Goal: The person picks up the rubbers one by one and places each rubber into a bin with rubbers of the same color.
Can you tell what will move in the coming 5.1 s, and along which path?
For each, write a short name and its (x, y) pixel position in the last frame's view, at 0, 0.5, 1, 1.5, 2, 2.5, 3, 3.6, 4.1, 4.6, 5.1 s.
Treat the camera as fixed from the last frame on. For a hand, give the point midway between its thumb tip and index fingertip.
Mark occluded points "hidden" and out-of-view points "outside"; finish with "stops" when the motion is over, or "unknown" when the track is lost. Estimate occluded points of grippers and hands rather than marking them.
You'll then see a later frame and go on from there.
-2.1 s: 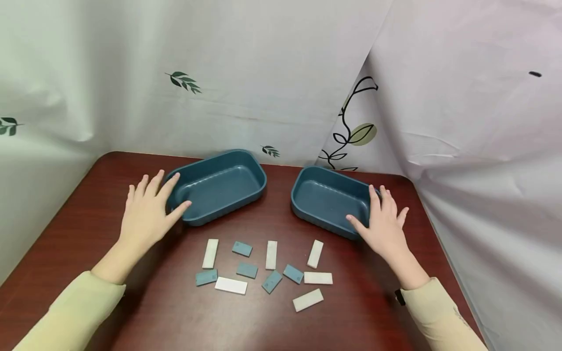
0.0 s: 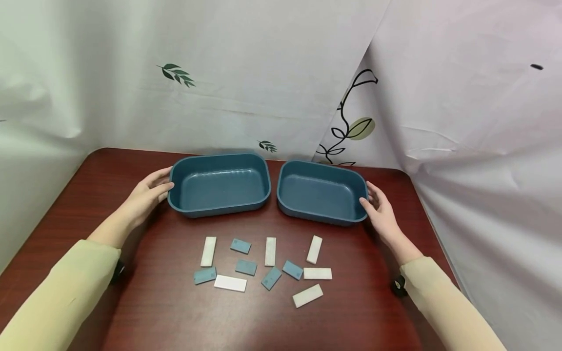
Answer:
left hand: (166, 175) (171, 172) (172, 173) (169, 176) (167, 178) (168, 186) stops
right hand: (364, 190) (358, 187) (359, 190) (359, 191) (359, 193) (364, 192) (370, 201) (335, 239) (320, 256) (316, 273) (316, 276)

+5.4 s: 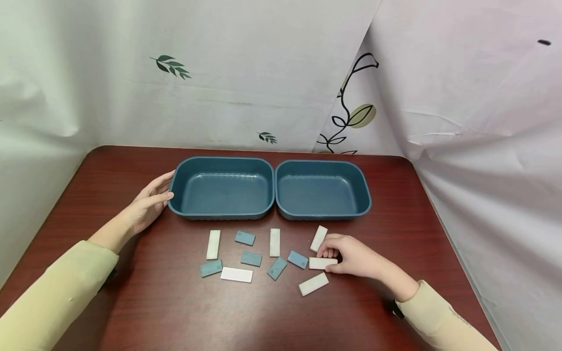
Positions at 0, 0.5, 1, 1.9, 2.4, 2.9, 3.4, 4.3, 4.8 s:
white rectangular rubber: (323, 263) (323, 263) (311, 248) (254, 224) (230, 205) (217, 192) (205, 187) (199, 190) (199, 192)
right hand: (320, 267) (320, 265) (307, 250) (251, 224) (225, 205) (211, 190) (200, 186) (191, 189) (192, 192)

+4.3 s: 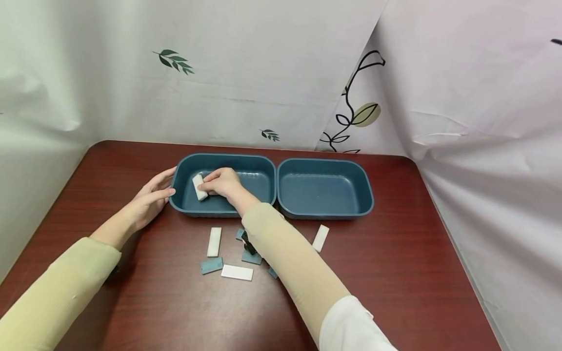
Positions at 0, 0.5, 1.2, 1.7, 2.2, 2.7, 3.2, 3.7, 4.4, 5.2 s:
right hand: (193, 185) (194, 189) (194, 191) (192, 190) (194, 187) (201, 185) (218, 197) (240, 210) (274, 225) (309, 240)

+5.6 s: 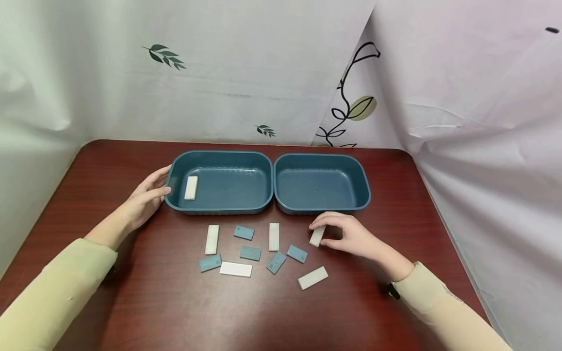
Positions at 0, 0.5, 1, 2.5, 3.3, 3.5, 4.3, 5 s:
white rectangular rubber: (318, 234) (318, 234) (317, 235) (303, 238) (267, 226) (259, 221) (232, 201) (219, 186)
right hand: (311, 238) (310, 240) (310, 239) (294, 241) (257, 227) (250, 222) (223, 199) (209, 181)

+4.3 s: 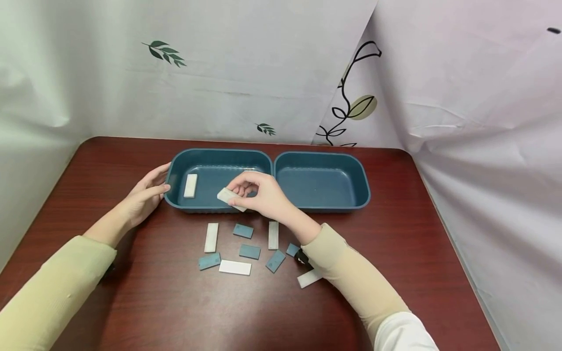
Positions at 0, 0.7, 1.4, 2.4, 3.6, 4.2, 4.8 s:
white rectangular rubber: (232, 199) (219, 184) (208, 184) (206, 182) stops
right hand: (223, 197) (209, 179) (198, 178) (199, 175) (201, 182) stops

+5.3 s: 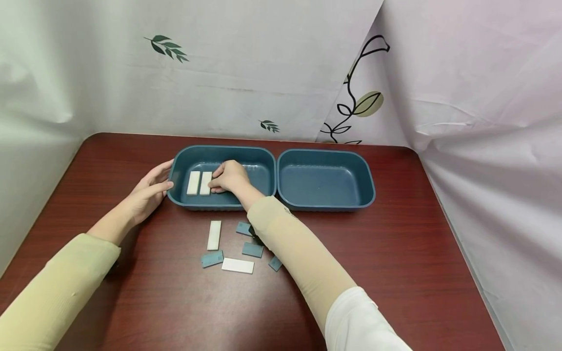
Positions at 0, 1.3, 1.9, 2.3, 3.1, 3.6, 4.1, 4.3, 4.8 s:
right hand: (203, 181) (229, 190) (252, 213) (269, 231) (293, 254) (303, 267) (310, 275) stops

